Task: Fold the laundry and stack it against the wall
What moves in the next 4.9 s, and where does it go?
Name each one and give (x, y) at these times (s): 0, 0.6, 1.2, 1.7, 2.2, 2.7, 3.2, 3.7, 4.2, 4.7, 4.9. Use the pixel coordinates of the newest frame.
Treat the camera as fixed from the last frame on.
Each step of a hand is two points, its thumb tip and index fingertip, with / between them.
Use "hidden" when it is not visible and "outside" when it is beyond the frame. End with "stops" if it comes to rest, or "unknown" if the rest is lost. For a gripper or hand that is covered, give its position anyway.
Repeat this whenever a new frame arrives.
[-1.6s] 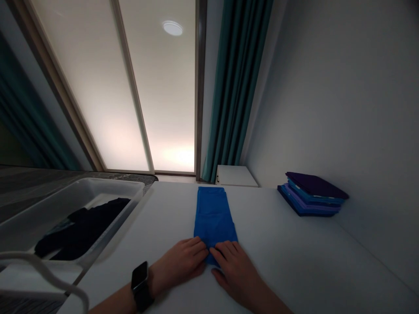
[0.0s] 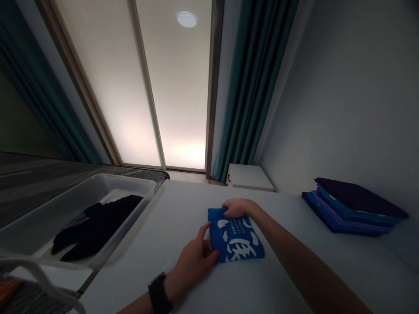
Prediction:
blue marathon T-shirt: (234, 235) (236, 257) (236, 256) (235, 255) (233, 250) (233, 250) (231, 249) (231, 225) stops
left hand: (216, 253)/(213, 224) (209, 222)/(210, 221) (217, 218)/(215, 224) (216, 216)/(213, 223) (215, 213)/(212, 221) (217, 217)/(213, 223) (215, 215)/(212, 222) (206, 219)/(203, 226) (211, 219)/(215, 215) (223, 245)/(230, 231) (222, 245)/(232, 238)
right hand: (226, 216)/(223, 214) (220, 225)/(224, 230) (227, 218)/(230, 226) (234, 215)/(237, 223) (233, 214)/(236, 221) (240, 209)/(240, 214) (223, 271)/(218, 242) (255, 229)/(239, 214) (248, 221)/(245, 208) (244, 235)/(240, 214) (248, 250)/(236, 226)

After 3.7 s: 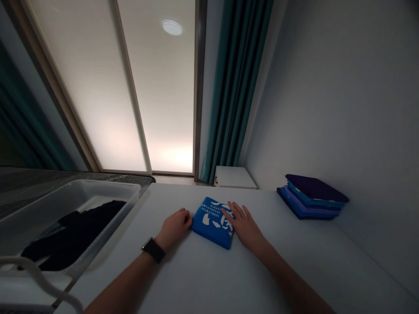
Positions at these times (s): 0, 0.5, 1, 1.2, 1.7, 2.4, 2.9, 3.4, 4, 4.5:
blue marathon T-shirt: (215, 222) (216, 221) (215, 221) (216, 220) (215, 221) (219, 220) (217, 221) (218, 221) (205, 232) (205, 232)
left hand: (192, 218)/(189, 225) (195, 217)/(199, 213) (206, 239)/(213, 226) (206, 240)/(214, 232) (205, 236)/(209, 235) (206, 232)/(212, 229) (189, 211)/(194, 209) (187, 210)/(190, 210) (188, 206)/(191, 210) (190, 207)/(191, 214)
right hand: (236, 223)/(222, 211) (229, 216)/(228, 206) (226, 228)/(222, 210) (229, 241)/(218, 221) (230, 235)/(219, 225) (240, 224)/(232, 213) (238, 223)/(233, 211) (231, 209)/(228, 200) (218, 219)/(216, 208) (218, 208)/(213, 209)

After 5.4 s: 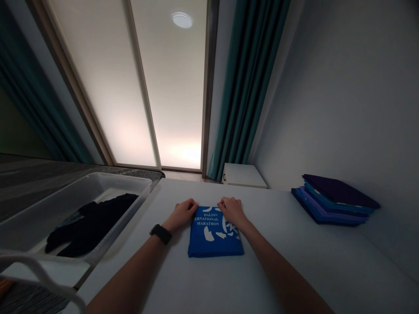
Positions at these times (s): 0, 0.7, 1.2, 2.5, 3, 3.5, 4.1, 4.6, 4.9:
left hand: (199, 204)/(196, 211) (198, 207)/(201, 202) (203, 229)/(209, 213) (235, 247)/(233, 213) (235, 244)/(233, 214) (235, 246)/(232, 214) (218, 221)/(219, 205) (199, 231)/(202, 210) (198, 233)/(201, 210)
right hand: (219, 203)/(220, 207) (206, 227)/(209, 210) (211, 227)/(209, 210) (235, 203)/(226, 196) (243, 204)/(232, 196) (246, 202)/(234, 193) (244, 201)/(234, 193) (221, 208)/(220, 200) (223, 207)/(220, 200)

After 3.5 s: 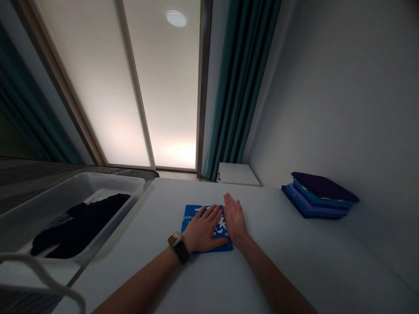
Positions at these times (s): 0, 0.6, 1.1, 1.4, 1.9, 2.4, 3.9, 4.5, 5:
left hand: (227, 242)/(225, 211) (211, 218)/(212, 202) (192, 229)/(196, 208) (191, 230)/(194, 208) (210, 234)/(213, 209) (228, 244)/(224, 213) (191, 239)/(194, 211) (190, 242)/(194, 212) (189, 238)/(194, 214)
right hand: (238, 199)/(227, 191) (236, 198)/(227, 191) (214, 206)/(213, 198) (215, 205)/(213, 198) (226, 204)/(219, 197) (235, 204)/(225, 196) (204, 225)/(205, 209) (196, 235)/(199, 215) (200, 230)/(200, 214)

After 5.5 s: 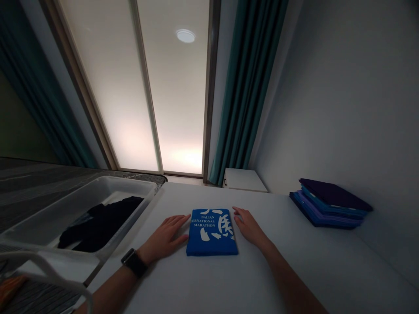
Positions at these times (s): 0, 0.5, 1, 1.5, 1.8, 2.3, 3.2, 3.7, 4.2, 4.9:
blue marathon T-shirt: (211, 231) (211, 230) (212, 231) (212, 231) (212, 231) (212, 231) (211, 234) (219, 231) (257, 238) (295, 249)
left hand: (186, 235)/(190, 215) (186, 233)/(195, 222) (190, 253)/(196, 250) (182, 248)/(190, 249) (186, 244)/(198, 232) (184, 252)/(200, 239) (196, 208)/(194, 200) (210, 206)/(212, 210) (246, 210)/(245, 210) (286, 221)/(287, 228)
right hand: (236, 217)/(232, 208) (234, 216)/(229, 207) (232, 217)/(228, 208) (232, 216)/(229, 208) (228, 209)/(226, 205) (219, 209)/(221, 211) (208, 215)/(212, 216) (219, 210)/(224, 211) (255, 215)/(257, 222) (300, 226)/(303, 233)

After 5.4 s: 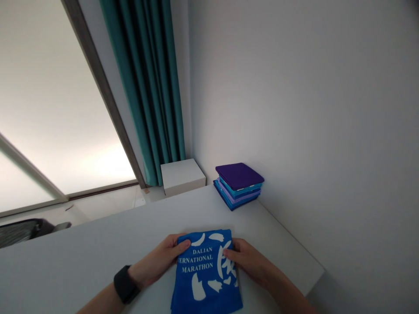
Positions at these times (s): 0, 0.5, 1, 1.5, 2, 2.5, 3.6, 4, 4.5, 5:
blue marathon T-shirt: (206, 270) (233, 212) (238, 171) (236, 174) (237, 173) (237, 172) stops
left hand: (195, 240)/(205, 244) (215, 192)/(220, 196) (224, 157)/(224, 162) (224, 162)/(222, 167) (224, 161)/(222, 165) (227, 158)/(225, 162) (249, 180)/(256, 170) (250, 178)/(256, 170) (249, 176)/(254, 169) (250, 182)/(255, 173)
right hand: (222, 252)/(218, 248) (245, 194)/(241, 196) (241, 159)/(241, 165) (249, 169)/(246, 165) (262, 177)/(255, 175) (263, 177)/(258, 173) (265, 185)/(266, 171) (264, 177)/(262, 168) (259, 190)/(253, 178) (259, 175)/(259, 178)

